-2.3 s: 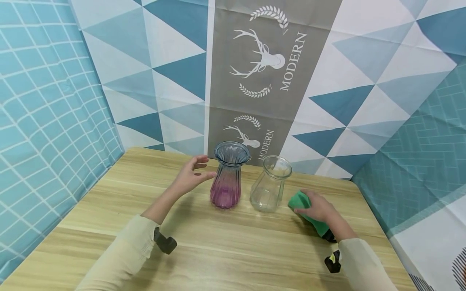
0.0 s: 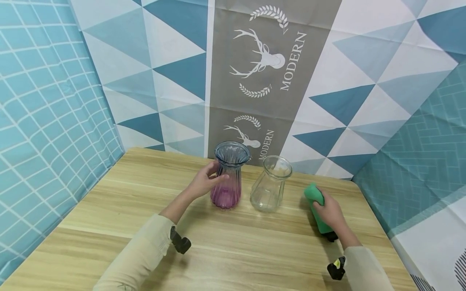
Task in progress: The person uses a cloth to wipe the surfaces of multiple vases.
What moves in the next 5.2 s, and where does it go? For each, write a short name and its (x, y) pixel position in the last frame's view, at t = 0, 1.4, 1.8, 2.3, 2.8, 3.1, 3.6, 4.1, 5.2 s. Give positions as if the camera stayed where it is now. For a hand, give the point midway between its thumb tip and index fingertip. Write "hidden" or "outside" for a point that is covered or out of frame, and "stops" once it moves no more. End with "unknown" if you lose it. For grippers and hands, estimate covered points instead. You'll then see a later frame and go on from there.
green cloth with black edge: (318, 210) (314, 202) (310, 202) (299, 201) (290, 201) (284, 199) (274, 199) (262, 194) (241, 191)
right hand: (314, 195) (313, 183) (310, 181) (297, 183) (288, 184) (283, 183) (268, 187) (257, 184) (237, 175)

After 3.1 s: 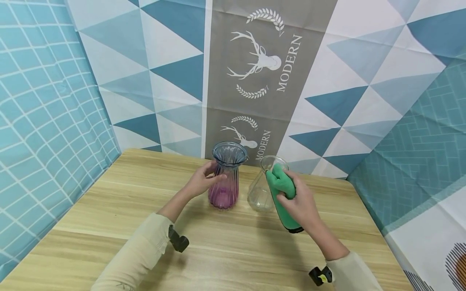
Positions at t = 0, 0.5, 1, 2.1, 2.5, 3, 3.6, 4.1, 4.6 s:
green cloth with black edge: (282, 197) (271, 198) (260, 193) (239, 190) (239, 191) (240, 204) (241, 191) (238, 194) (241, 207)
right hand: (280, 182) (266, 187) (255, 184) (235, 175) (234, 174) (233, 185) (237, 172) (234, 175) (234, 187)

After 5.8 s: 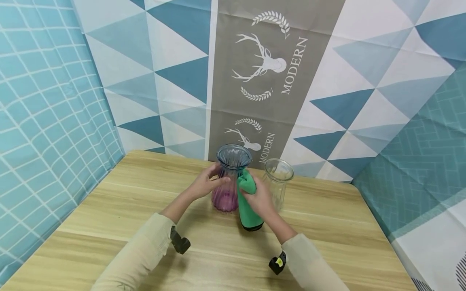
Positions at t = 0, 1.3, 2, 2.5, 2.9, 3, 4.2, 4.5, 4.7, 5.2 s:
green cloth with black edge: (248, 200) (250, 195) (249, 210) (249, 210) (249, 195) (249, 194) (250, 211) (250, 201) stops
right hand: (240, 181) (243, 174) (239, 190) (240, 191) (243, 175) (243, 174) (239, 192) (241, 183) (242, 177) (240, 180)

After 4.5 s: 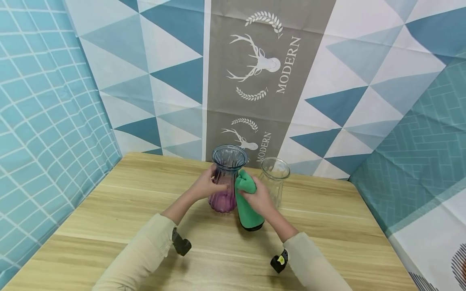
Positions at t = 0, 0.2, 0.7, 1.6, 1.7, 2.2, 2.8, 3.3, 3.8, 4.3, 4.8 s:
green cloth with black edge: (247, 200) (247, 196) (246, 198) (248, 211) (247, 210) (246, 196) (246, 203) (248, 210) (247, 198) (246, 198) (246, 208)
right hand: (238, 182) (238, 177) (236, 180) (236, 192) (237, 190) (238, 176) (236, 184) (237, 191) (238, 178) (238, 178) (237, 190)

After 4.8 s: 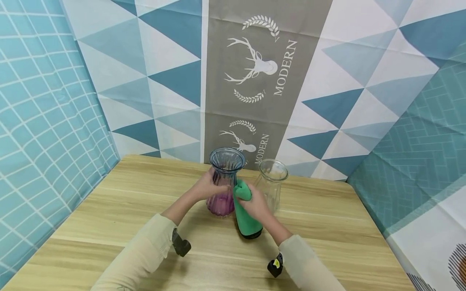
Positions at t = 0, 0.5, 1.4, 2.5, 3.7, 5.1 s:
green cloth with black edge: (245, 209) (246, 211) (245, 200) (247, 203) (247, 211) (246, 201)
right hand: (235, 191) (235, 192) (235, 181) (237, 185) (236, 193) (236, 183)

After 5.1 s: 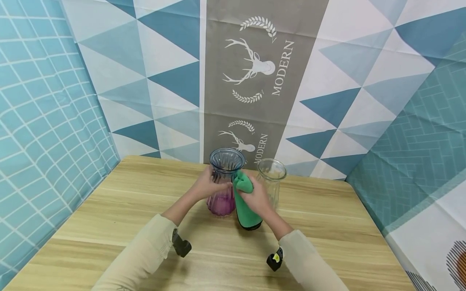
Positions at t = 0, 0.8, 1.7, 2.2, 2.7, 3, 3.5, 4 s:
green cloth with black edge: (245, 200) (247, 212) (244, 196) (246, 205) (246, 212) (246, 214) (245, 216) (244, 200)
right hand: (235, 183) (235, 192) (236, 176) (235, 187) (235, 193) (235, 196) (234, 197) (234, 182)

